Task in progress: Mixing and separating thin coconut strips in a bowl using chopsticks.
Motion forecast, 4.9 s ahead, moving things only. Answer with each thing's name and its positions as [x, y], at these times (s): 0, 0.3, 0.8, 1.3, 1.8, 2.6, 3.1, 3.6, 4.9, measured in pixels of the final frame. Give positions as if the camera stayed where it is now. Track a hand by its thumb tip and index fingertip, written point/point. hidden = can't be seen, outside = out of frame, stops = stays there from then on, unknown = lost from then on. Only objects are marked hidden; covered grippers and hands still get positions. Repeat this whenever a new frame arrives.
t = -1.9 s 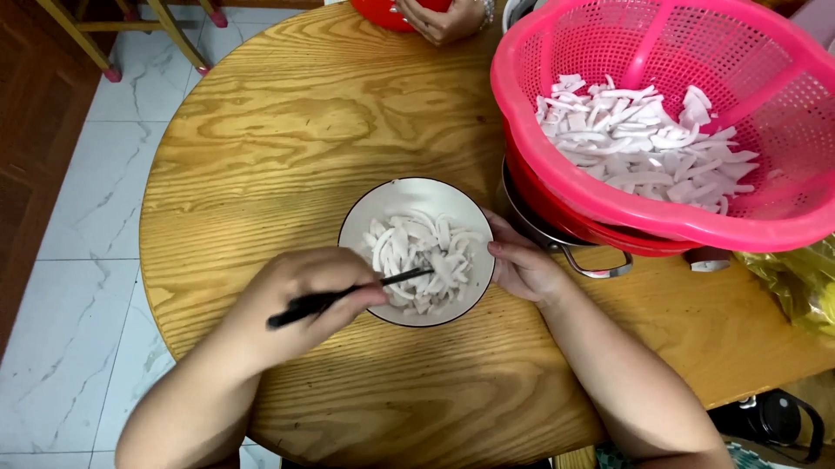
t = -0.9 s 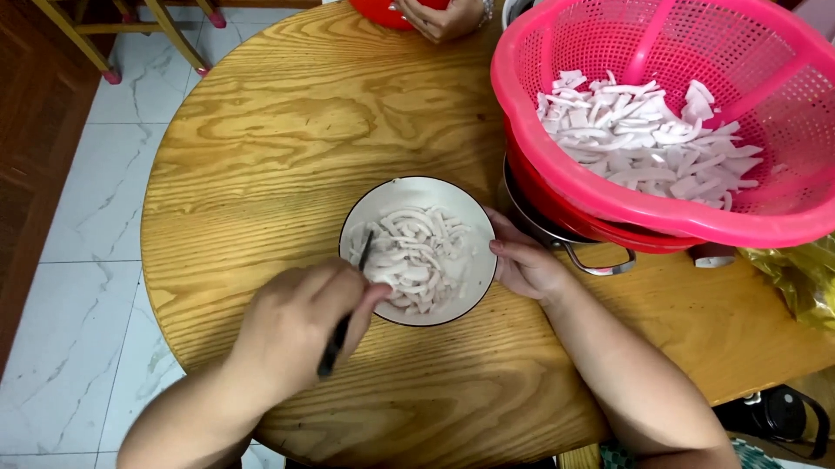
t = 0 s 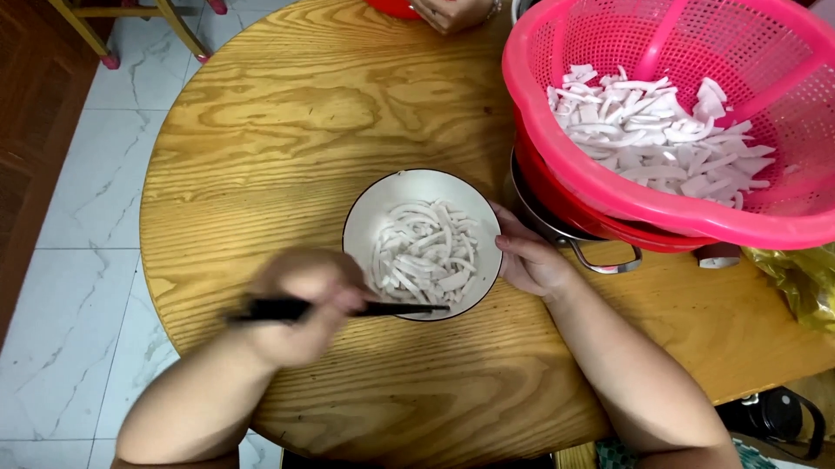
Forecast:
pair of black chopsticks: [339, 309] [399, 325] [366, 290] [371, 261] [399, 321] [351, 266] [333, 253] [349, 286] [389, 304]
left hand: [358, 288]/[364, 308] [445, 309]/[412, 313] [399, 289]/[380, 284] [393, 243]/[380, 258] [435, 321]/[401, 319] [379, 242]/[363, 262] [365, 226]/[344, 247] [374, 268]/[371, 284] [434, 299]/[403, 294]

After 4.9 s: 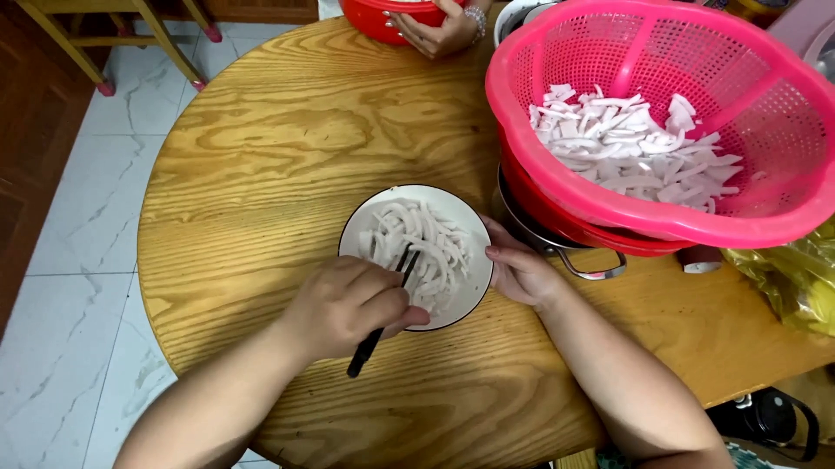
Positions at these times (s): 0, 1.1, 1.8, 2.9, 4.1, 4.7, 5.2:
pair of black chopsticks: [385, 310] [434, 341] [378, 274] [382, 301] [398, 300] [313, 245] [330, 244]
left hand: [428, 304]/[398, 300] [469, 348]/[442, 342] [403, 264]/[382, 272] [417, 309]/[386, 300] [424, 306]/[414, 304] [339, 214]/[337, 226] [344, 214]/[350, 221]

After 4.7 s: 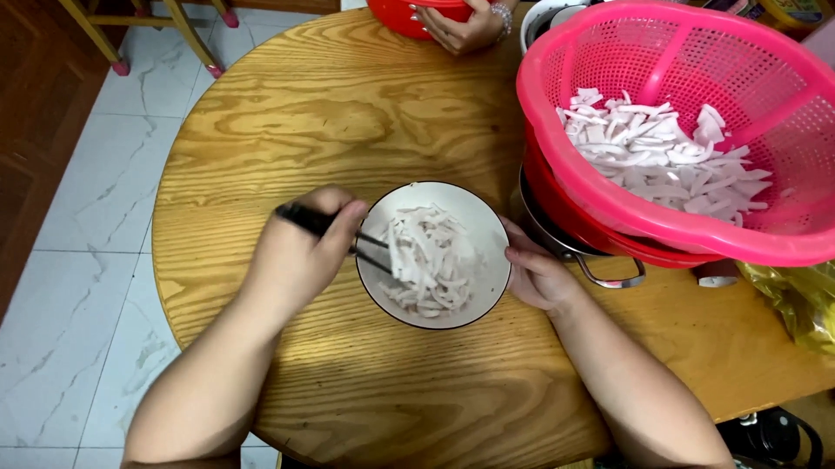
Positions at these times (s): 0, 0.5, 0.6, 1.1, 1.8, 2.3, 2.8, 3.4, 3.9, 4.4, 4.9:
pair of black chopsticks: [335, 236] [354, 235] [347, 228] [357, 206] [367, 239] [308, 244] [357, 198] [339, 220] [365, 230] [330, 213] [360, 238]
small heap of white coconut strips: [428, 259] [442, 263] [441, 261] [446, 262] [439, 262] [440, 259] [433, 261] [434, 259] [438, 259] stops
left hand: [363, 206]/[360, 218] [370, 207]/[374, 214] [369, 205]/[366, 204] [364, 175]/[374, 188] [394, 215]/[395, 223] [327, 208]/[342, 215] [362, 170]/[370, 185] [359, 191]/[360, 197] [390, 213]/[394, 218] [356, 192]/[356, 198] [376, 209]/[386, 220]

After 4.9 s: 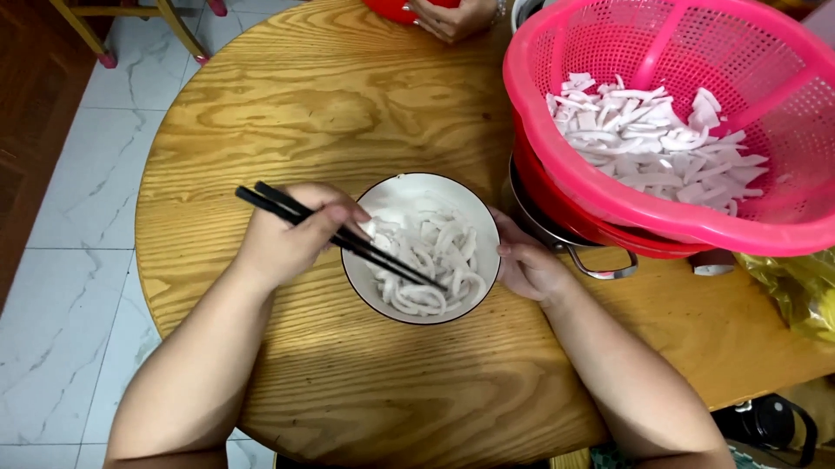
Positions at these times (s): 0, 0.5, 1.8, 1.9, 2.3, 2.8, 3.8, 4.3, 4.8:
pair of black chopsticks: [339, 236] [317, 236] [346, 204] [339, 216] [336, 242] [360, 213] [330, 237] [381, 283] [289, 254]
left hand: [354, 205]/[367, 216] [345, 219]/[350, 214] [350, 172]/[360, 196] [352, 184]/[360, 209] [367, 228]/[358, 236] [368, 187]/[371, 205] [358, 229]/[350, 232] [420, 284]/[414, 273] [316, 231]/[316, 235]

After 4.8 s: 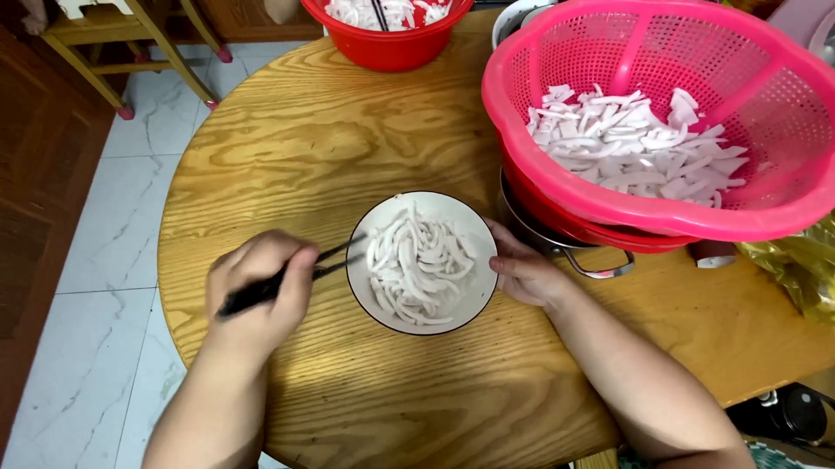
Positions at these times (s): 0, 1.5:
pair of black chopsticks: [294, 275] [330, 245]
left hand: [317, 252]/[318, 256] [344, 210]/[351, 220]

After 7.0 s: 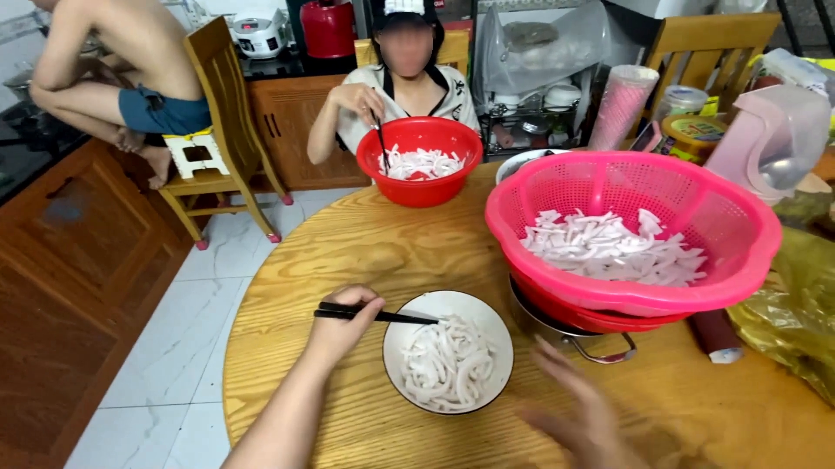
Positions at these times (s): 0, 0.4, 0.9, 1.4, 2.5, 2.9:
pair of black chopsticks: [376, 315] [381, 322] [384, 319] [370, 317] [339, 354] [376, 330]
small heap of white coconut strips: [447, 361] [447, 358] [445, 343] [446, 349] [446, 338] [454, 349]
left hand: [382, 301]/[378, 306] [400, 323]/[391, 319] [393, 320]/[397, 323] [379, 301]/[380, 314] [350, 329]/[353, 346] [383, 305]/[389, 318]
right hand: [494, 440]/[498, 384] [499, 369]/[517, 316] [509, 352]/[493, 336] stops

